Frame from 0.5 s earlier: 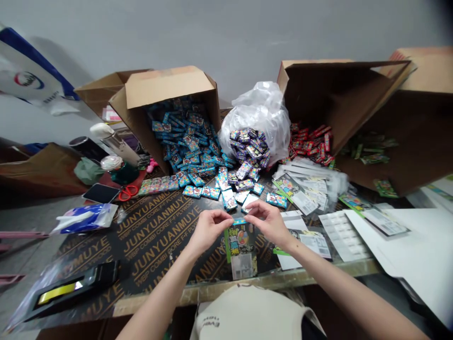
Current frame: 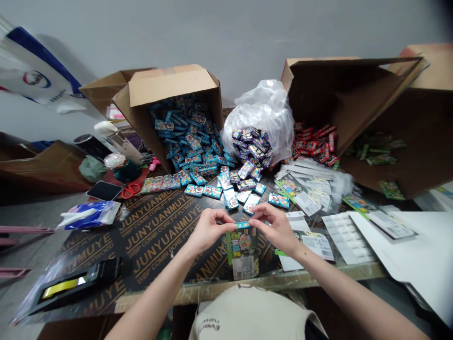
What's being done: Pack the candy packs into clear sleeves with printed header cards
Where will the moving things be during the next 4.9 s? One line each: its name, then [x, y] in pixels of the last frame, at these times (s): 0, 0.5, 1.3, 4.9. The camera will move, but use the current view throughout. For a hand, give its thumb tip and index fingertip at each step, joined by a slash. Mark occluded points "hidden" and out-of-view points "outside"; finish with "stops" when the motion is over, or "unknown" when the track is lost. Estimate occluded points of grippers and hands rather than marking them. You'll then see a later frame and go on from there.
clear sleeve with printed header card: [299, 197] [299, 197] [299, 197] [265, 299]
left hand: [237, 228]/[236, 229] [237, 230]/[245, 230] [240, 229]/[235, 232] [268, 316]/[265, 288]
right hand: [252, 221]/[252, 213] [258, 227]/[253, 218] [234, 224]/[242, 227] outside/[295, 299]

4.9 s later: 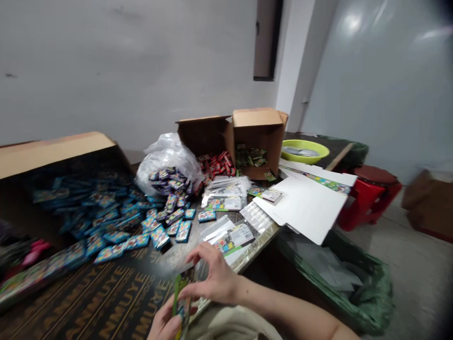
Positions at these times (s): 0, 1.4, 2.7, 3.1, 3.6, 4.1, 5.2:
clear sleeve with printed header card: [183, 300] [156, 297] [169, 281] [167, 285] [169, 282] [172, 278] [123, 297]
left hand: [182, 311]/[192, 296] [141, 280]/[149, 291] [157, 272]/[161, 262] [161, 274]/[163, 271] [159, 273]/[165, 267] [161, 273]/[162, 270] [98, 288]/[102, 277]
right hand: [177, 303]/[188, 271] [168, 307]/[167, 307] [179, 248]/[174, 247] [175, 259]/[170, 261] [172, 257]/[170, 262] [187, 253]/[178, 253] [132, 253]/[124, 243]

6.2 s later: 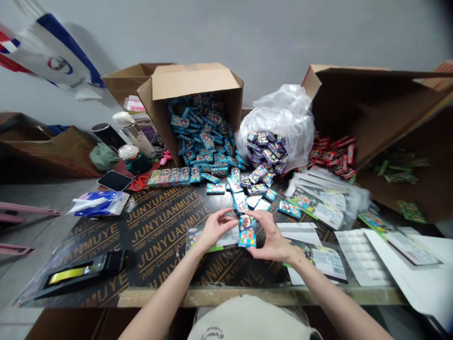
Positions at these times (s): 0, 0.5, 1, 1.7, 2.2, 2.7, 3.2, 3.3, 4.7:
clear sleeve with printed header card: [212, 238] [222, 239] [226, 239] [231, 234] [226, 231] [227, 239] [227, 239] [227, 239] [229, 235]
blue candy packs: [247, 231] [262, 230] [264, 231] [262, 233] [265, 230] [262, 238] [259, 234] [258, 235] hidden
left hand: [238, 225]/[235, 211] [233, 253]/[235, 217] [236, 252]/[236, 213] [239, 249]/[236, 206] [235, 248]/[230, 204] [238, 252]/[236, 211] [240, 252]/[239, 215] [240, 252]/[239, 216] [242, 247]/[242, 216]
right hand: [253, 246]/[246, 215] [264, 247]/[264, 217] [265, 247]/[266, 217] [268, 250]/[262, 218] [274, 247]/[264, 212] [270, 254]/[254, 224] [261, 252]/[258, 221] [261, 253]/[258, 223] [307, 180]/[293, 178]

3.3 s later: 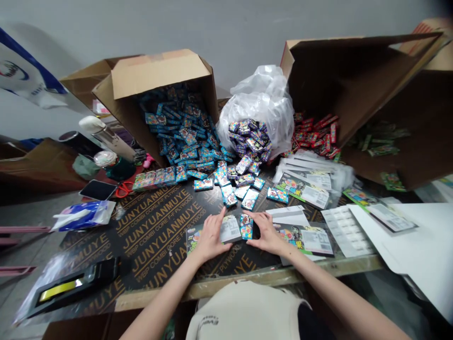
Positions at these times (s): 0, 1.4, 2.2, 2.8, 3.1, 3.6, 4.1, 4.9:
clear sleeve with printed header card: [214, 234] [216, 230] [212, 233] [215, 232] [215, 233] [219, 225] [223, 227] [218, 232]
purple candy packs: hidden hidden [244, 212] [253, 220] [247, 229] hidden hidden hidden
left hand: [230, 244]/[225, 210] [231, 240]/[228, 209] [244, 222]/[240, 210] [234, 248]/[231, 216] [228, 244]/[228, 211] [230, 233]/[226, 203] [232, 239]/[232, 213] [248, 214]/[249, 222]
right hand: [250, 242]/[244, 214] [277, 169]/[267, 167] [247, 206]/[240, 195] [258, 229]/[250, 207] [254, 242]/[245, 214] [267, 199]/[267, 185] [287, 144]/[299, 132] [256, 244]/[253, 205]

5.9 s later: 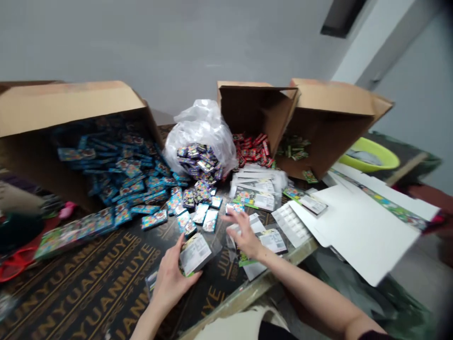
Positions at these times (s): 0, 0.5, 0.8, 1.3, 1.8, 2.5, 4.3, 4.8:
clear sleeve with printed header card: [180, 264] [186, 262] [184, 267] [181, 275] [181, 275] [183, 271] hidden hidden
green candy packs: [309, 176] [309, 176] [308, 173] [232, 215] [210, 253] [204, 255] hidden hidden
cardboard box of green candy packs: [324, 127] [324, 127] [324, 127] [324, 127] [324, 127] [324, 127] [331, 125] [378, 115]
left hand: [196, 268]/[185, 236] [198, 270]/[195, 244] unknown
right hand: [230, 230]/[229, 210] [288, 165]/[298, 159] [307, 168]/[310, 168] [235, 223]/[234, 201] [217, 268]/[206, 229] [217, 266]/[212, 229] [324, 99]/[322, 102] [328, 161]/[325, 159]

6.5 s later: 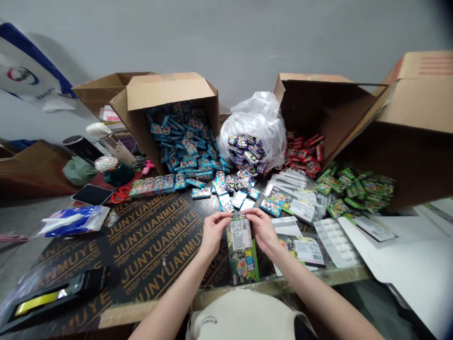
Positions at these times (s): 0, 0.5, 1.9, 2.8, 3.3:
clear sleeve with printed header card: [242, 248] [242, 250] [243, 251] [244, 253] [223, 249]
left hand: [233, 219]/[233, 216] [237, 218]/[234, 219] [237, 222]/[245, 220] [242, 224]/[238, 225] [217, 232]/[214, 218]
right hand: [248, 216]/[247, 213] [246, 214]/[245, 215] [278, 216]/[277, 218] [237, 220]/[239, 215] [297, 214]/[292, 210]

